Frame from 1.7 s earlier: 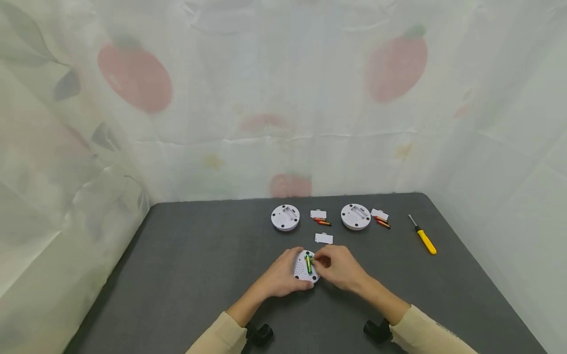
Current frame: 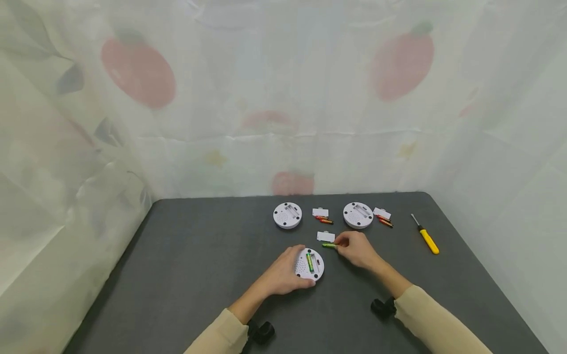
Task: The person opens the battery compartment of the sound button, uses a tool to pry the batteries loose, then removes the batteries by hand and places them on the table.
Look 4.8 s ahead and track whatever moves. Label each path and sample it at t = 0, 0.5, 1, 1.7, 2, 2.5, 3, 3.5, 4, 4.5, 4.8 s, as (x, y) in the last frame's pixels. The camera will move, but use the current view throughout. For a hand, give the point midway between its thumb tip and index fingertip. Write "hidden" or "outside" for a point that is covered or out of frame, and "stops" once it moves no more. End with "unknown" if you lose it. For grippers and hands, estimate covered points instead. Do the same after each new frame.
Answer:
green battery: (309, 263) (309, 263) (309, 263) (309, 263) (310, 263) (315, 263) (319, 262) (330, 249) (335, 250) stops
right hand: (332, 248) (331, 245) (320, 242) (301, 260) (302, 261) (311, 262) (319, 262) (330, 251) (335, 251) (335, 251) (331, 252)

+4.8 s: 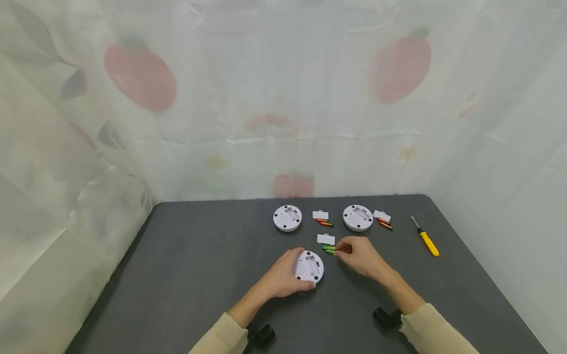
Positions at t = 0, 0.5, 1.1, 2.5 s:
round white sound button: (309, 267) (305, 267) (289, 264) (248, 241)
left hand: (303, 267) (298, 268) (277, 265) (232, 245)
right hand: (330, 254) (309, 271) (293, 267) (252, 244)

